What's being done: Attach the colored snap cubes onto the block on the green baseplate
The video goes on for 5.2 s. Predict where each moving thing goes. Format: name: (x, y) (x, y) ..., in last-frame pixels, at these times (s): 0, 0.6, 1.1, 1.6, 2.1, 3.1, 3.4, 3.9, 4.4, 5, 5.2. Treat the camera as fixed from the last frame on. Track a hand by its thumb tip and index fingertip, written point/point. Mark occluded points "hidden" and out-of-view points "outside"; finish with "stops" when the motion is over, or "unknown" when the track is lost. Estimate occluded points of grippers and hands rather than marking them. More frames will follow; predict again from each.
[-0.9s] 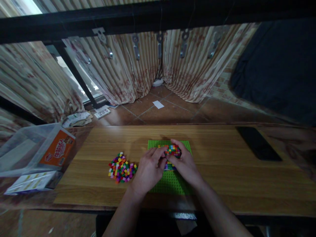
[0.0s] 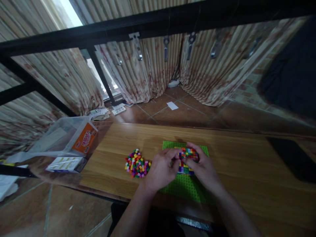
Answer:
small purple snap cube: hidden hidden (161, 159) (184, 160) (184, 159) hidden hidden hidden hidden hidden hidden
left hand: (178, 161)/(184, 155) (146, 169)/(155, 170) (160, 160)/(164, 161) (182, 164)/(186, 165) (183, 164)/(182, 165) (184, 163)/(180, 164) (183, 163)/(180, 164) (183, 164)/(181, 165) (152, 152)/(155, 154) (148, 165)/(150, 167) (150, 162)/(151, 166)

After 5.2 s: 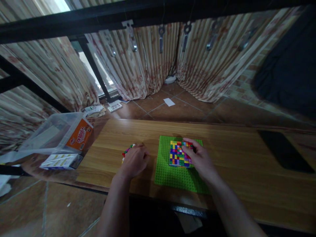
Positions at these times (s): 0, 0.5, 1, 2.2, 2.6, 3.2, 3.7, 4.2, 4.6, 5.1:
small yellow snap cube: hidden (168, 152) (176, 152) hidden hidden hidden hidden hidden hidden hidden
small orange snap cube: hidden hidden hidden hidden hidden hidden hidden hidden (156, 150) (175, 153)
left hand: (146, 156)/(147, 160) (168, 154)/(169, 155) (174, 153)/(176, 156) (173, 153)/(179, 152) (173, 153)/(178, 152) (171, 152)/(176, 151) (139, 155)/(143, 153) (142, 159)/(146, 160) (155, 152)/(156, 153) (174, 156)/(176, 157)

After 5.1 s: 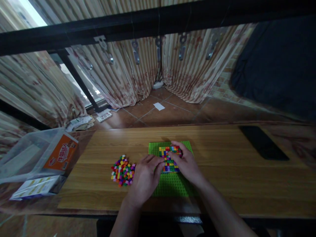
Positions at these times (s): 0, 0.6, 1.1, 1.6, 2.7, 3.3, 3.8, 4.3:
left hand: (164, 163)/(167, 164) (165, 161)/(165, 164) (167, 162)/(165, 166) (164, 162)/(165, 165) (132, 166)/(136, 166) (134, 164)/(138, 165) (137, 156)/(140, 156) (143, 159)/(147, 158)
right hand: (170, 151)/(170, 143) (168, 155)/(171, 142) (168, 157)/(171, 141) (168, 157)/(170, 141) (169, 153)/(169, 142) stops

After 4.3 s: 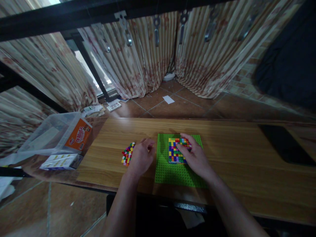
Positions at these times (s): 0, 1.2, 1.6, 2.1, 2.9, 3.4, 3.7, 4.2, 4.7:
small green snap cube: hidden hidden hidden hidden (164, 146) (172, 149) (172, 149) hidden hidden
left hand: (152, 148)/(156, 147) (153, 146)/(156, 150) (152, 147)/(157, 148) (154, 148)/(158, 149) (164, 148)/(165, 150) (171, 153)/(176, 153) (172, 152)/(177, 150) (170, 151)/(173, 143) (170, 151)/(174, 142)

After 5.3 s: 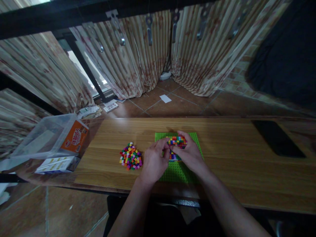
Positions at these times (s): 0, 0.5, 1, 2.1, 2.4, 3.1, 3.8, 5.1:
small white snap cube: hidden hidden hidden (160, 143) (165, 146) (165, 147) (166, 148) (167, 147)
left hand: (167, 149)/(171, 140) (148, 143)/(152, 137) (131, 144)/(131, 144) (159, 143)/(163, 141) (164, 147)/(169, 144) (163, 148)/(166, 148) (165, 148)/(169, 147) (165, 148)/(168, 149)
right hand: (171, 145)/(176, 132) (172, 145)/(176, 132) (171, 157)/(174, 135) (171, 157)/(174, 134) (171, 158)/(174, 134) (171, 157)/(173, 134) (171, 157)/(173, 133) (170, 145)/(173, 134)

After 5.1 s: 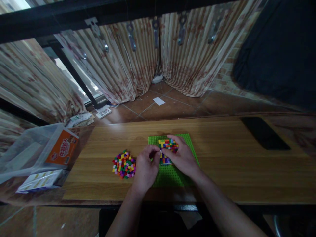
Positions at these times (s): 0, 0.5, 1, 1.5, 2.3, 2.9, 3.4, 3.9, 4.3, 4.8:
small dark snap cube: hidden hidden hidden hidden (156, 156) (164, 152) hidden hidden hidden hidden
left hand: (159, 153)/(161, 153) (159, 153)/(161, 153) (159, 153)/(161, 153) (129, 162)/(134, 160) (154, 158)/(158, 159) (162, 154)/(164, 157) (162, 155)/(163, 157) (162, 155)/(163, 157) (155, 153)/(158, 156) (129, 161)/(133, 161)

